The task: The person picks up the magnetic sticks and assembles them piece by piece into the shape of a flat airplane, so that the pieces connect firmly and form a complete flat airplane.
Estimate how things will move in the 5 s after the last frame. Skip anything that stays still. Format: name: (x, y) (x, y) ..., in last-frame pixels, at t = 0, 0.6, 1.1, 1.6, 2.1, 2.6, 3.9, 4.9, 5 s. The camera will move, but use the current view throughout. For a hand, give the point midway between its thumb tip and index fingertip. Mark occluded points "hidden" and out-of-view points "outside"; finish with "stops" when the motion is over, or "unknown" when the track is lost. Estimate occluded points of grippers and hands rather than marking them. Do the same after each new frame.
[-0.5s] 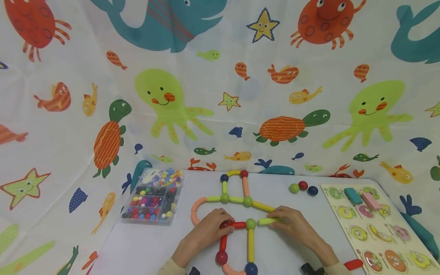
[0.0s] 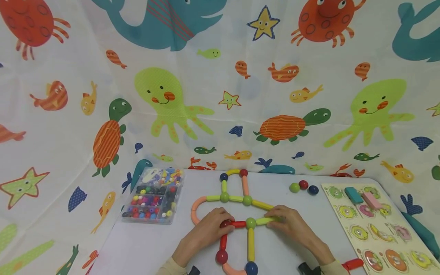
dark blue magnetic ball: (313, 190) (313, 190) (313, 190) (312, 191) (308, 195) (285, 210) (281, 209) stops
left hand: (230, 228) (231, 228) (231, 228) (231, 228) (231, 227) (231, 227) (263, 224) (258, 221) (257, 220)
right hand: (262, 222) (272, 213) (310, 186) (311, 189) (306, 195) (281, 209) (278, 209) stops

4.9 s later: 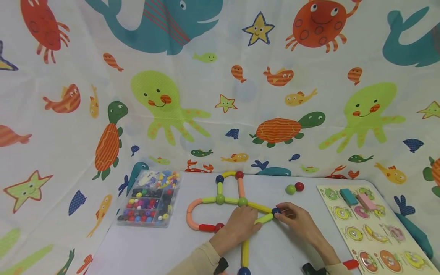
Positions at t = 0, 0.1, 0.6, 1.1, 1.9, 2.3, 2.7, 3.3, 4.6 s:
light green magnetic stick: (264, 219) (264, 219) (260, 219) (254, 220) stops
dark blue magnetic ball: (276, 212) (276, 211) (274, 210) (267, 211) stops
red magnetic stick: (350, 264) (350, 264) (350, 264) (350, 264) (350, 264) (350, 264) (345, 261) (337, 244) (280, 209)
left hand: (254, 225) (253, 224) (215, 227) (211, 232) stops
right hand: (273, 212) (273, 212) (270, 211) (264, 211) (326, 235) (345, 259) (338, 262) (331, 247) (276, 211)

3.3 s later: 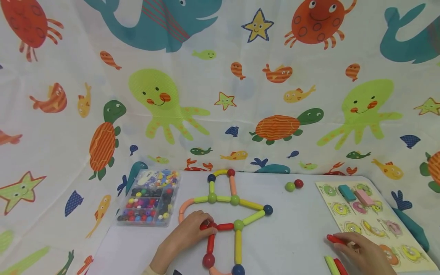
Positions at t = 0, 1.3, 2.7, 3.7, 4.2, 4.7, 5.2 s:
red magnetic stick: (336, 240) (280, 207) stops
red magnetic stick: (340, 267) (340, 267) (340, 267) (340, 267) (340, 259) (341, 252) (310, 228)
right hand: (330, 243) (276, 208) (297, 213) (339, 261) unknown

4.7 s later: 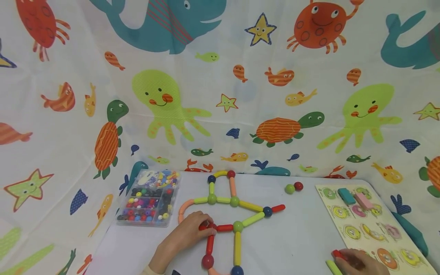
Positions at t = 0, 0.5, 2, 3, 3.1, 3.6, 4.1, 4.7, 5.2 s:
red magnetic stick: (340, 255) (310, 231) (276, 219) stops
red magnetic ball: (298, 186) (298, 186) (298, 186) (298, 186) (298, 186) (298, 186) (299, 186) (303, 192) (292, 204)
right hand: (333, 261) (305, 234) (273, 220) (322, 202) (317, 196) (297, 185) (296, 186) (302, 192) (289, 203)

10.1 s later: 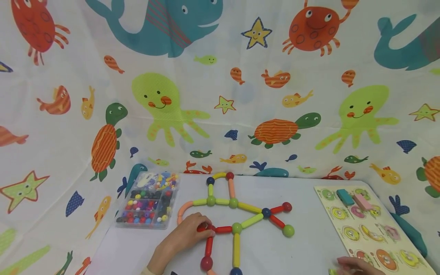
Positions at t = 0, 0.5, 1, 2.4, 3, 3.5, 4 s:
light green magnetic stick: (333, 271) hidden hidden (290, 215) (289, 216) stops
left hand: (210, 233) (210, 233) (212, 223) (271, 219) stops

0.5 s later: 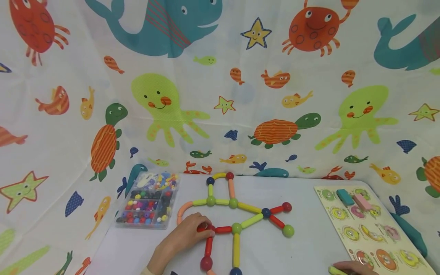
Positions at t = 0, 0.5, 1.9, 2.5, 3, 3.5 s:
left hand: (209, 233) (211, 223) (271, 220) stops

